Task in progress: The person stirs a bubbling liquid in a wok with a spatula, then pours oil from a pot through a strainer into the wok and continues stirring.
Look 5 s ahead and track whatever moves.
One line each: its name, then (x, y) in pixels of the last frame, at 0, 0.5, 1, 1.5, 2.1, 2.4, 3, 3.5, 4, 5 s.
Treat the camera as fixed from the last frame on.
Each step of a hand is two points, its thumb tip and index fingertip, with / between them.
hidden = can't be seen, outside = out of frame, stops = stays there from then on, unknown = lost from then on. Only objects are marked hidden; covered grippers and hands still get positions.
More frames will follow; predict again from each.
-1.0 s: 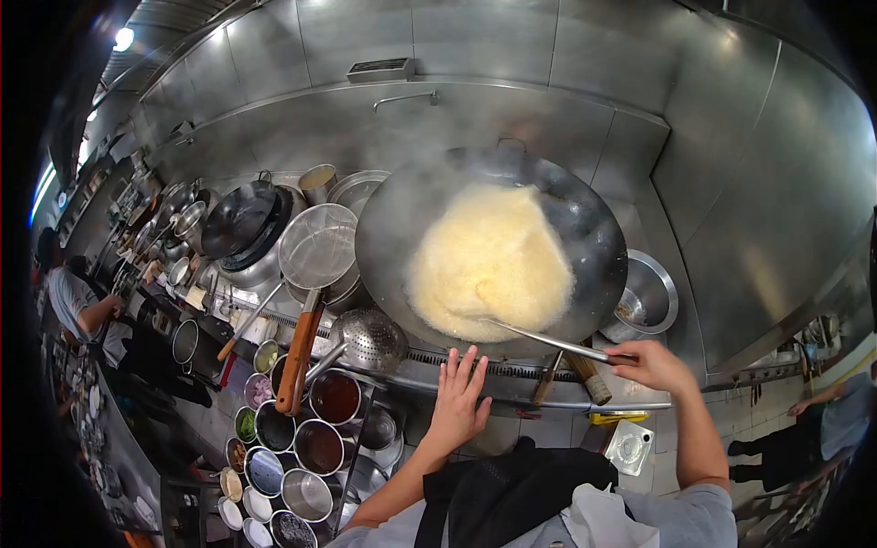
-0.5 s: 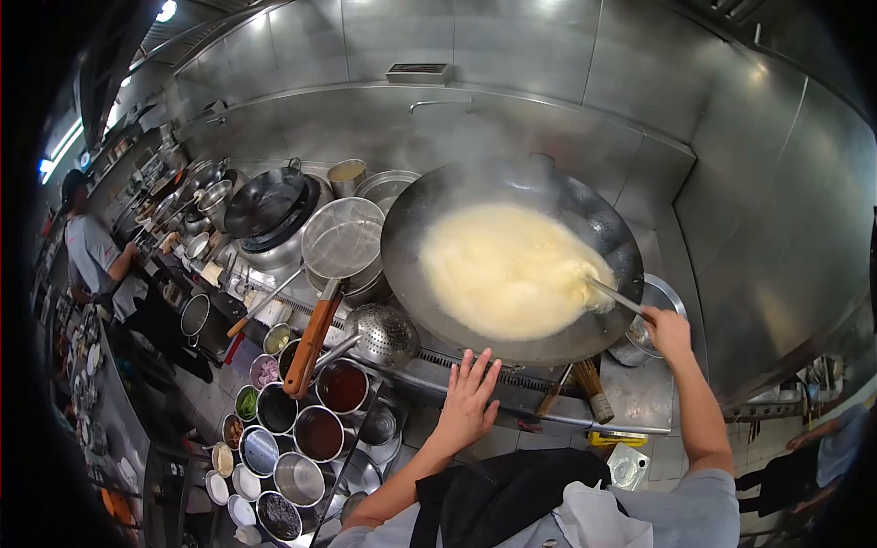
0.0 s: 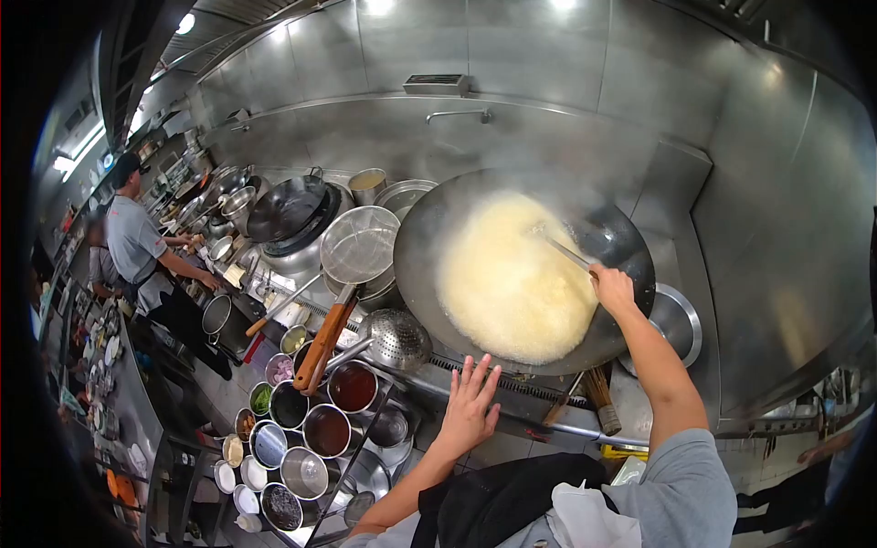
long-handled metal spatula: (567, 253) (619, 306) (608, 357) (523, 296) (559, 276) (553, 312) (609, 360) (619, 281) (578, 251) (631, 341)
left hand: (497, 405)/(499, 365) (497, 404)/(499, 363) (483, 400)/(487, 378) (422, 417)/(417, 425) (414, 413)/(405, 422) (456, 404)/(457, 392) (507, 405)/(517, 376) (509, 402)/(500, 359) (514, 399)/(503, 358) (502, 397)/(501, 365)
right hand: (594, 277)/(592, 265) (649, 332)/(648, 317) (660, 385)/(656, 367) (549, 317)/(550, 305) (580, 298)/(583, 288) (578, 337)/(580, 325) (661, 390)/(659, 372) (651, 302)/(649, 290) (609, 270)/(606, 259) (680, 360)/(675, 344)

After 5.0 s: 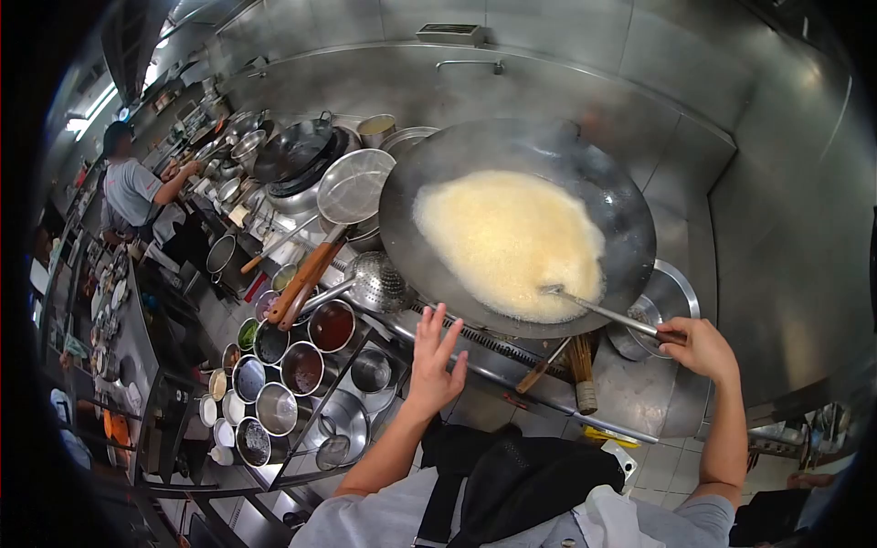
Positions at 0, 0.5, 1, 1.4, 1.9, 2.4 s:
long-handled metal spatula: (612, 315) (513, 248) (524, 214) (509, 271) (576, 323) (603, 243)
left hand: (460, 351)/(459, 316) (448, 358)/(453, 313) (441, 359)/(454, 319) (445, 359)/(459, 322) (453, 360)/(466, 325) (458, 359)/(460, 311)
right hand: (664, 347)/(661, 328) (543, 273)/(545, 258) (542, 245)/(548, 236) (528, 305)/(537, 295) (612, 371)/(618, 354) (630, 274)/(631, 263)

